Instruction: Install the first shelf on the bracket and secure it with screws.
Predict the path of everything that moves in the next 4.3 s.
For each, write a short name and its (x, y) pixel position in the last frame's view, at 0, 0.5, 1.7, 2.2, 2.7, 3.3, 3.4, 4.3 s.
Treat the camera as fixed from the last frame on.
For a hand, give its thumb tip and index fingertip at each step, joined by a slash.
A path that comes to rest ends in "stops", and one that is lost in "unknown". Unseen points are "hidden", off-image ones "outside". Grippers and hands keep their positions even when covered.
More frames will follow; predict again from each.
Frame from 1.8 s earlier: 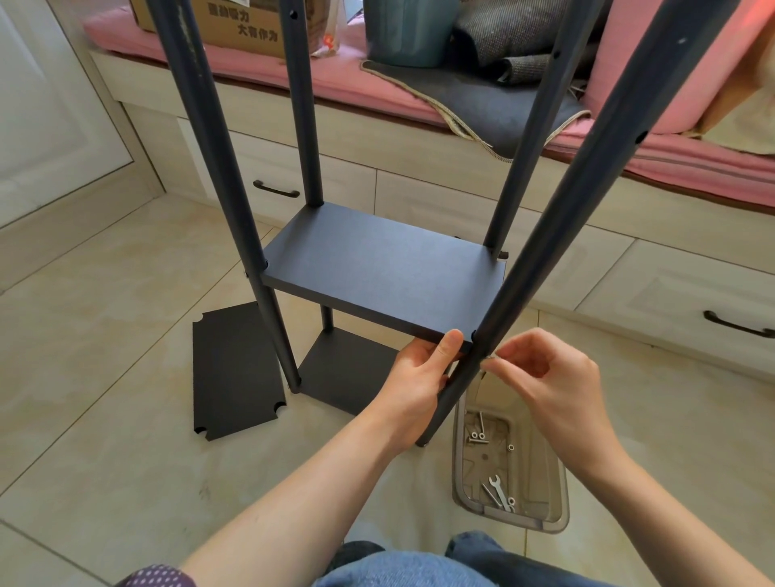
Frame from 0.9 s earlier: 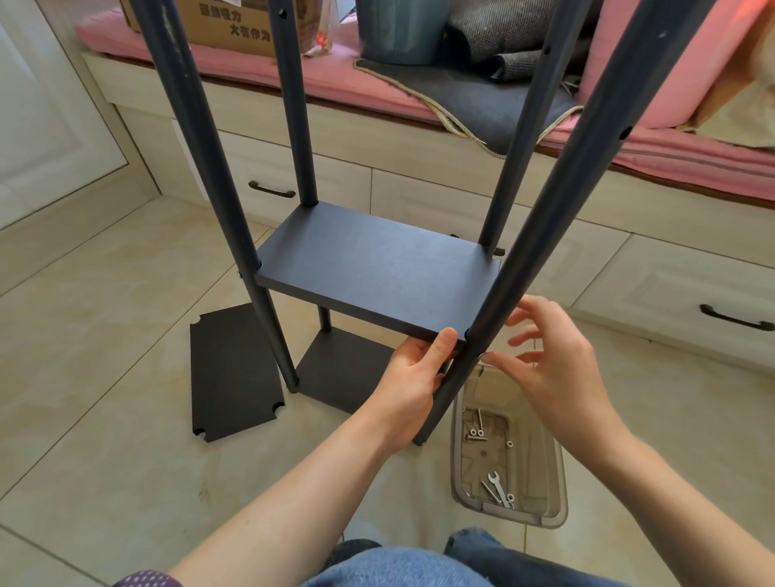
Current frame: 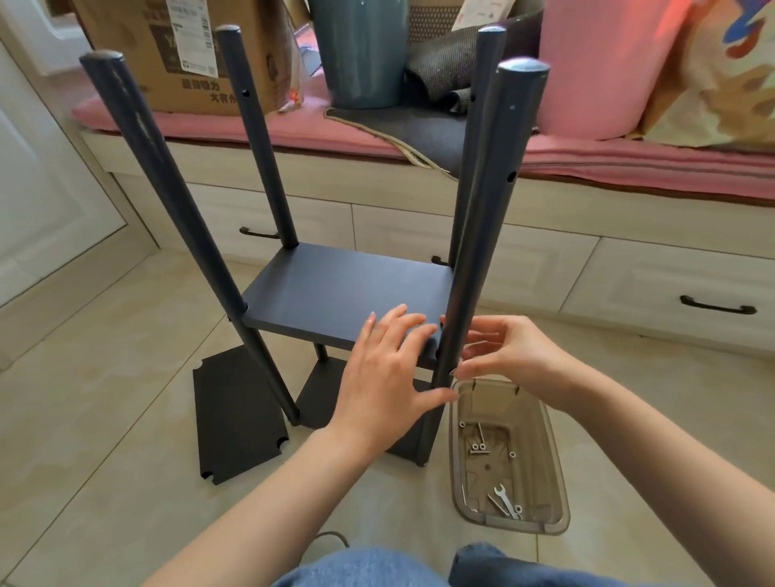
dark metal shelf rack: (351, 297) (355, 294) (368, 292) (370, 292) (374, 293) (374, 293) (375, 294) (386, 297)
left hand: (458, 391)/(435, 326) (466, 365)/(449, 308) (447, 369)/(422, 312) (443, 372)/(426, 338) (442, 369)/(430, 339) (447, 368)/(418, 316) (449, 369)/(418, 313) (465, 367)/(449, 315)
right hand: (456, 380)/(442, 328) (475, 331)/(464, 313) (510, 439)/(502, 439) (483, 499)/(476, 494) (480, 495)/(471, 486) (444, 444)/(444, 442) (434, 460)/(435, 461) (519, 446)/(521, 445)

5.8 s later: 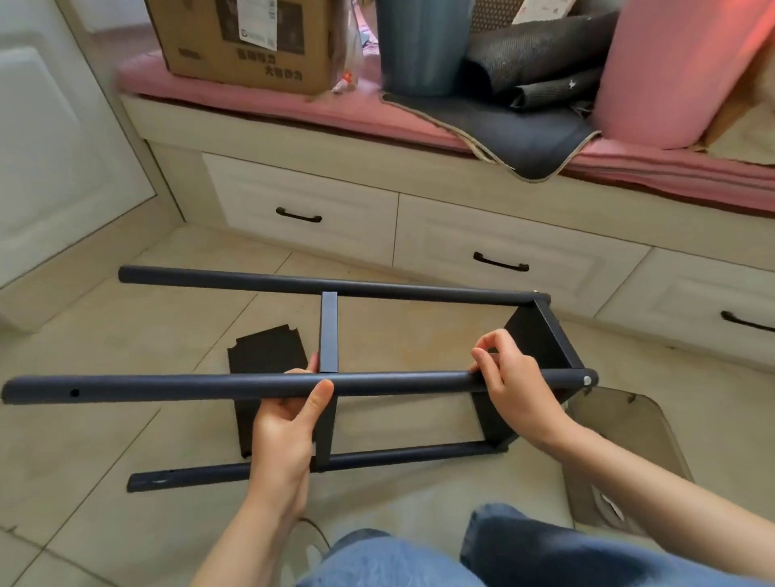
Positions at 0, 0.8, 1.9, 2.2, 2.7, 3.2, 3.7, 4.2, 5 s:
dark metal shelf rack: (328, 363) (332, 395) (327, 403) stops
left hand: (329, 389)/(317, 372) (331, 433)/(321, 412) (328, 462)/(334, 382) (334, 464)/(331, 387) (335, 469)/(336, 388) (337, 471)/(336, 392) (337, 478)/(336, 400) (340, 480)/(335, 401) (338, 485)/(335, 404)
right hand: (474, 351)/(473, 356) (407, 377)/(409, 384) (370, 399)/(371, 403) (373, 401)/(375, 404) (360, 424)/(359, 424) (331, 429)/(331, 430) (329, 441)/(323, 443) (323, 455)/(327, 458) (322, 456)/(331, 462)

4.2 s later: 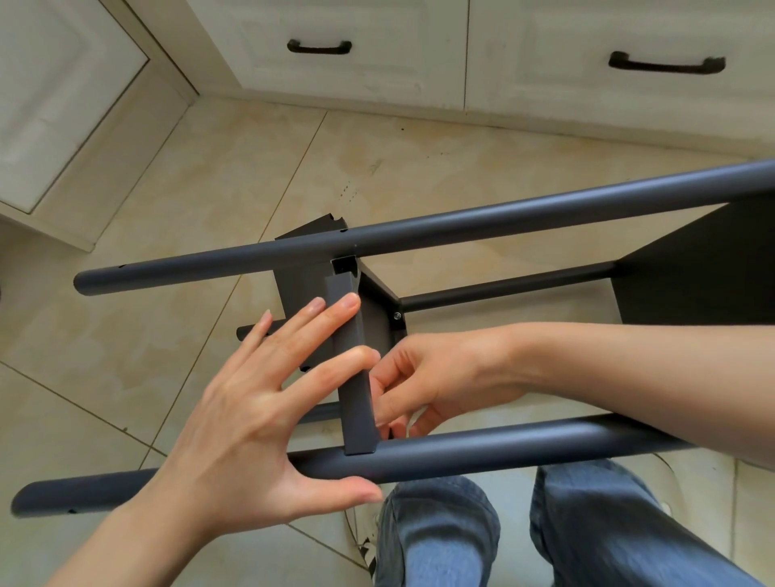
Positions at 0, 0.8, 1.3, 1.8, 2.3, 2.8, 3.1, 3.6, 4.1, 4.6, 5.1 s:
right hand: (367, 422)/(373, 431) (367, 423)/(379, 438) (367, 421)/(377, 439) (369, 420)/(377, 435) (366, 422)/(378, 437) (367, 422)/(386, 439) (364, 427)/(381, 444) (359, 408)/(368, 431) (372, 434)/(375, 441) (366, 432)/(380, 446) (368, 428)/(382, 440)

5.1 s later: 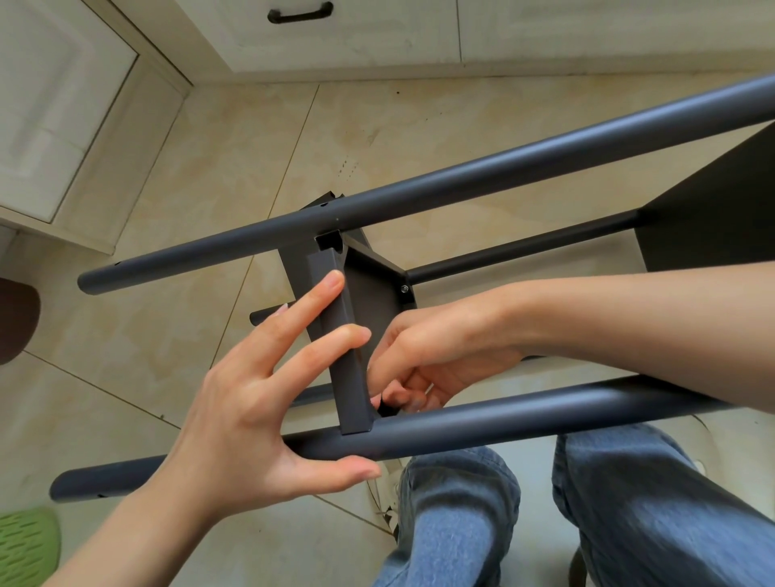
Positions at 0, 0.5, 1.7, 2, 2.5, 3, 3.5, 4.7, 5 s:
dark metal shelf rack: (351, 334) (350, 333) (350, 332) (349, 331) (351, 329) (349, 330) (342, 326) (354, 312) (353, 309)
left hand: (383, 457)/(365, 330) (382, 456)/(366, 327) (385, 456)/(367, 327) (383, 457)/(366, 328) (384, 457)/(366, 326) (383, 457)/(365, 327) (379, 443)/(368, 310) (306, 408)/(299, 406) (277, 398)/(286, 394)
right hand: (366, 401)/(379, 412) (370, 403)/(383, 408) (358, 398)/(381, 413) (369, 404)/(385, 414) (367, 401)/(383, 413) (368, 401)/(387, 408) (380, 360)/(386, 369) (425, 173)/(424, 167) (439, 159)/(438, 161)

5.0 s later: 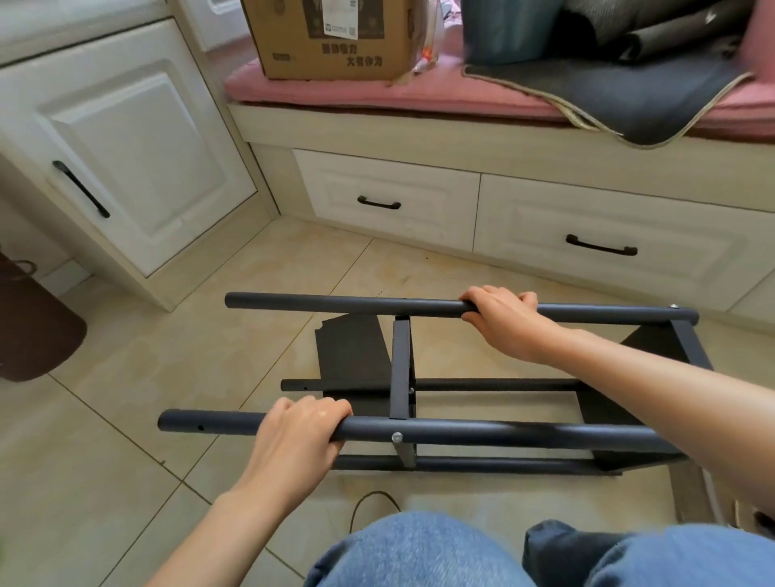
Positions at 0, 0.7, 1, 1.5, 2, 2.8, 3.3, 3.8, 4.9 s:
dark metal shelf rack: (403, 375) (445, 285) (475, 277) (516, 225) (513, 233) (516, 256) (524, 269) (515, 268) (546, 274)
silver screw: (397, 437) (429, 327) (445, 322) (471, 280) hidden hidden hidden hidden hidden
left hand: (345, 419)/(353, 418) (356, 282)/(287, 246) (453, 282)/(371, 229) (510, 242)/(466, 135) (462, 268)/(424, 179) (455, 309)/(422, 245) (451, 345)/(415, 310) (530, 349)/(543, 288) (601, 376)/(566, 306)
right hand: (464, 307)/(463, 307) (556, 251)/(554, 236) (593, 254)/(590, 238) (605, 288)/(610, 275) (561, 342)/(576, 336) (555, 381)/(573, 379) (639, 338)/(633, 307) (623, 283)/(617, 256) (662, 285)/(650, 241)

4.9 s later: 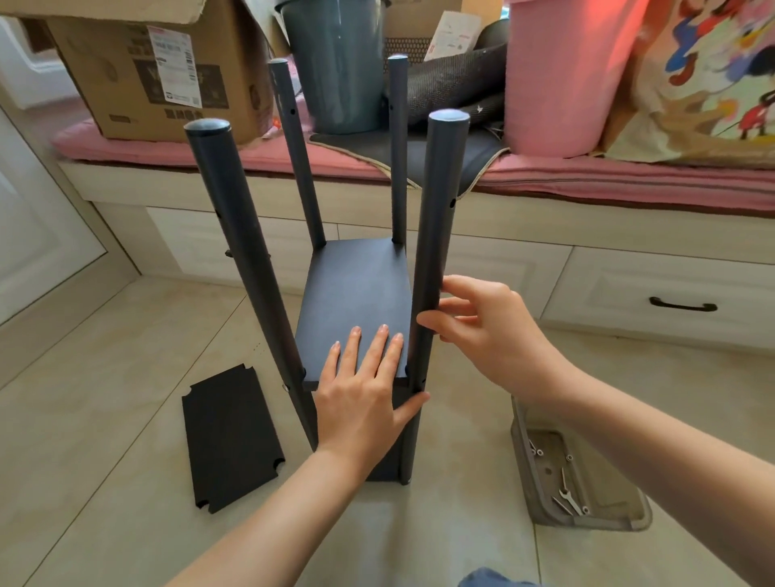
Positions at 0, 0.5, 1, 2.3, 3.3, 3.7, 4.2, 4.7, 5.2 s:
translucent plastic hardware bin: (579, 466) (579, 466) (578, 456) (490, 467) stops
silver screw: hidden hidden hidden (470, 471) (478, 458) (452, 392) (442, 393) (439, 392) (436, 391)
right hand: (422, 312)/(413, 279) (484, 368)/(482, 359) (530, 472)/(534, 444) (483, 483)/(472, 467) (473, 460)/(469, 460) (466, 407)/(459, 400) (457, 408)/(451, 402) (450, 406)/(446, 398) (444, 404)/(439, 396)

